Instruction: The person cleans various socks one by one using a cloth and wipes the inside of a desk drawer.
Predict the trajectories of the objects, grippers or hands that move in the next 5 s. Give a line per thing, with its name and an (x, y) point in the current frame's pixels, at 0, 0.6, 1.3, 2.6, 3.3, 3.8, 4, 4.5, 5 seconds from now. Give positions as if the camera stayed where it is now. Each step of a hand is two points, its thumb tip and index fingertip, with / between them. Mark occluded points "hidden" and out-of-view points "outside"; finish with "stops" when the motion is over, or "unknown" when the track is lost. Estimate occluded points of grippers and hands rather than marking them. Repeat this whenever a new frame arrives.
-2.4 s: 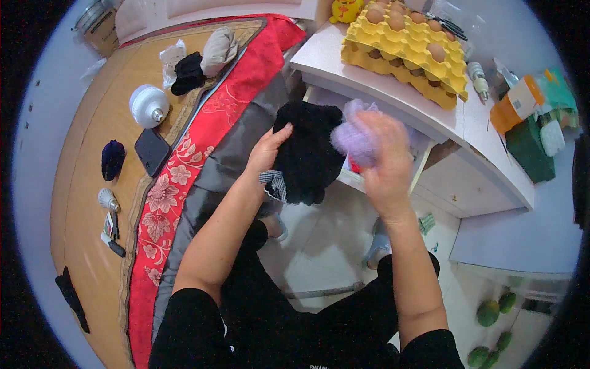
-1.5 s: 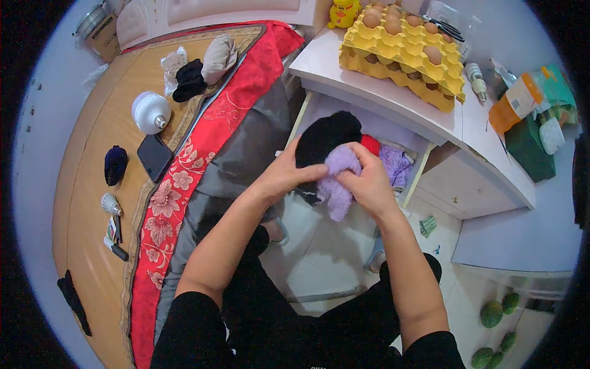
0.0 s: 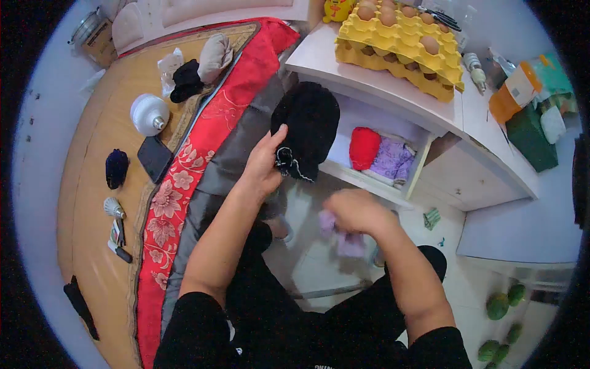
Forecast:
fluffy purple cleaning cloth: (343, 236) (350, 220) (347, 181) (348, 165) (388, 127) (352, 144) (371, 195) (351, 211) (341, 200)
black socks with checkered trim: (305, 129) (298, 118) (331, 141) (326, 144) (321, 151) (314, 153) (305, 138) (348, 129) (346, 126)
left hand: (289, 127)/(299, 123) (277, 122)/(292, 120) (299, 135)/(306, 129) (307, 136)/(320, 133) (301, 154)/(310, 132) (294, 152)/(303, 130) (290, 138)/(295, 126) (339, 136)/(333, 117) (341, 139)/(343, 122)
right hand: (343, 212)/(336, 205) (349, 196)/(343, 185) (344, 168)/(342, 145) (354, 167)/(349, 153) (395, 141)/(387, 113) (377, 152)/(365, 129) (376, 187)/(370, 182) (365, 209)/(361, 208) (350, 201)/(346, 192)

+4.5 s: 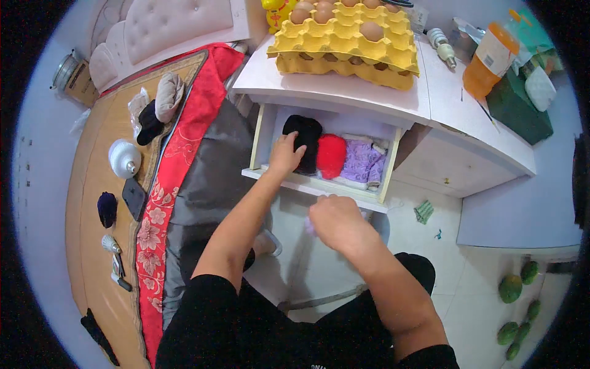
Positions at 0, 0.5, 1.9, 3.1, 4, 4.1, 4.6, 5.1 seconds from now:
fluffy purple cleaning cloth: (311, 226) (300, 217) (293, 188) (221, 146) (239, 168) (271, 139) (263, 159) (250, 171)
navy and brown socks: (107, 209) (107, 209) (106, 173) (217, 163) (226, 164) (232, 161) (243, 156) (248, 167)
left hand: (302, 147)/(293, 129) (301, 151)/(300, 133) (98, 194)/(107, 162) (185, 166)/(209, 148) (216, 168)/(216, 154) (214, 164)/(218, 153) (214, 164)/(233, 155) (227, 168)/(248, 161)
right hand: (325, 222)/(322, 221) (308, 216)/(304, 207) (298, 161)/(284, 160) (212, 139)/(217, 122) (250, 163)/(244, 145) (266, 143)/(266, 126) (254, 148)/(253, 139) (256, 166)/(252, 147)

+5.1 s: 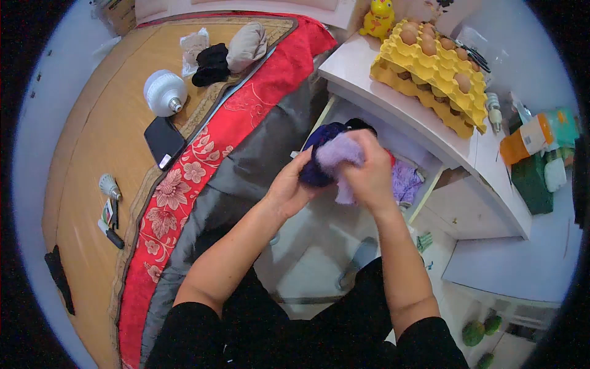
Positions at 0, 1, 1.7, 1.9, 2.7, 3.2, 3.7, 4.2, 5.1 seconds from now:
fluffy purple cleaning cloth: (338, 160) (342, 183) (358, 151) (389, 144) (421, 155) (428, 150) (410, 154) (370, 151) (367, 161)
navy and brown socks: (319, 152) (313, 144) (324, 158) (315, 146) (338, 131) (333, 126) (330, 134) (326, 142) (326, 142)
left hand: (307, 146)/(326, 147) (291, 133)/(303, 130) (321, 159)/(320, 144) (298, 142)/(317, 140) (331, 127)/(321, 124) (331, 144)/(337, 126) (336, 143)/(338, 138) (316, 175)/(317, 153) (120, 177)/(103, 181)
right hand: (346, 157)/(351, 137) (336, 179)/(340, 153) (366, 151)/(373, 134) (385, 135)/(390, 127) (429, 133)/(425, 125) (435, 130)/(432, 122) (419, 133)/(416, 124) (380, 128)/(376, 117) (368, 143)/(365, 134)

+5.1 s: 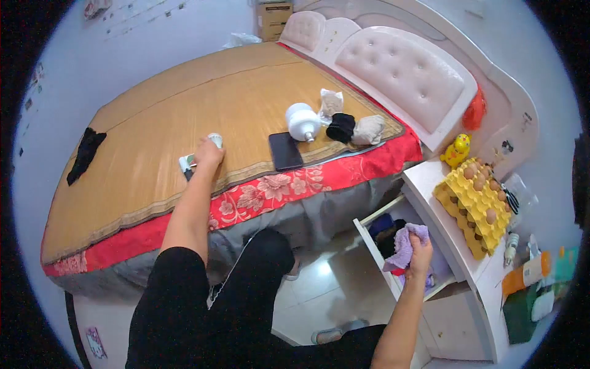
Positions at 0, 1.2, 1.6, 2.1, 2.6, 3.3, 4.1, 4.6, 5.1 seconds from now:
fluffy purple cleaning cloth: (405, 245) (403, 246) (403, 247) (401, 246) (406, 245) (412, 238) (415, 236) (380, 236) (387, 245)
plain black fuzzy socks: (341, 127) (374, 135) (380, 194) (385, 216) (388, 217) (386, 225) (381, 216) (373, 207) (384, 229)
left hand: (222, 145)/(206, 136) (365, 140)/(370, 132) (368, 193)/(382, 201) (382, 222)/(390, 238) (380, 211)/(388, 215) (381, 228)/(379, 213) (376, 217)/(380, 206) (369, 204)/(371, 203) (378, 215)/(377, 209)
right hand: (411, 233)/(412, 227) (413, 231)/(408, 226) (415, 230)/(406, 222) (410, 231)/(406, 220) (414, 229)/(410, 217) (411, 232)/(417, 225) (411, 235)/(420, 230) (382, 240)/(393, 231) (389, 231)/(390, 228)

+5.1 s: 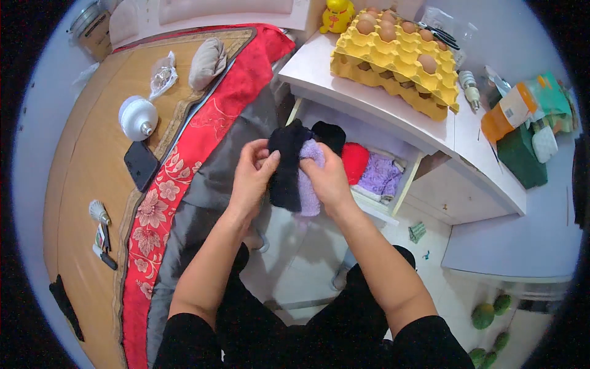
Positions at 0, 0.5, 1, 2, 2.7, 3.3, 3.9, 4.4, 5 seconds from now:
fluffy purple cleaning cloth: (311, 175) (324, 161) (328, 163) (347, 160) (326, 166) (317, 168) (352, 126) (343, 130) (332, 155)
plain black fuzzy socks: (287, 166) (274, 173) (301, 174) (400, 149) (394, 145) stops
beige socks: (207, 63) (207, 63) (207, 63) (207, 63) (202, 54) (278, 156) (294, 161) (296, 166) (282, 164)
left hand: (273, 150)/(271, 141) (286, 161)/(292, 153) (295, 163)/(301, 158) (385, 141)/(378, 129) (209, 64)/(198, 57) (268, 161)/(275, 140) (280, 168)/(282, 143) (285, 183)/(283, 153) (257, 153)/(278, 147)
right hand: (301, 159)/(301, 151) (322, 149)/(324, 138) (323, 157)/(326, 142) (340, 154)/(339, 137) (321, 146)/(318, 138) (309, 153)/(310, 140) (345, 125)/(355, 112) (339, 140)/(343, 119) (324, 144)/(321, 132)

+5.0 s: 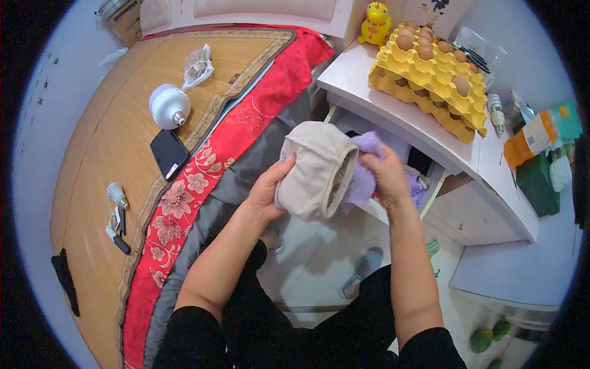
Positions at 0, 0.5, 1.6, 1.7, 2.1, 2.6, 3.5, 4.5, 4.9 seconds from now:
fluffy purple cleaning cloth: (365, 166) (351, 168) (376, 155) (397, 148) (378, 146) (354, 164) (379, 144) (321, 182) (329, 173)
beige socks: (316, 170) (320, 160) (328, 177) (325, 169) (306, 158) (302, 146) (336, 171) (360, 153) (368, 139)
left hand: (294, 157)/(314, 153) (304, 151)/(321, 146) (323, 176)/(328, 160) (319, 168)/(323, 156) (304, 155)/(307, 143) (287, 145)/(301, 139) (326, 182)/(329, 162) (340, 157)/(344, 154) (383, 133)/(380, 128)
right hand: (359, 155)/(356, 142) (348, 155)/(344, 145) (375, 152)/(378, 138) (386, 143)/(392, 130) (368, 150)/(379, 135) (351, 152)/(354, 144) (378, 147)/(388, 130) (321, 188)/(326, 168) (353, 173)/(361, 157)

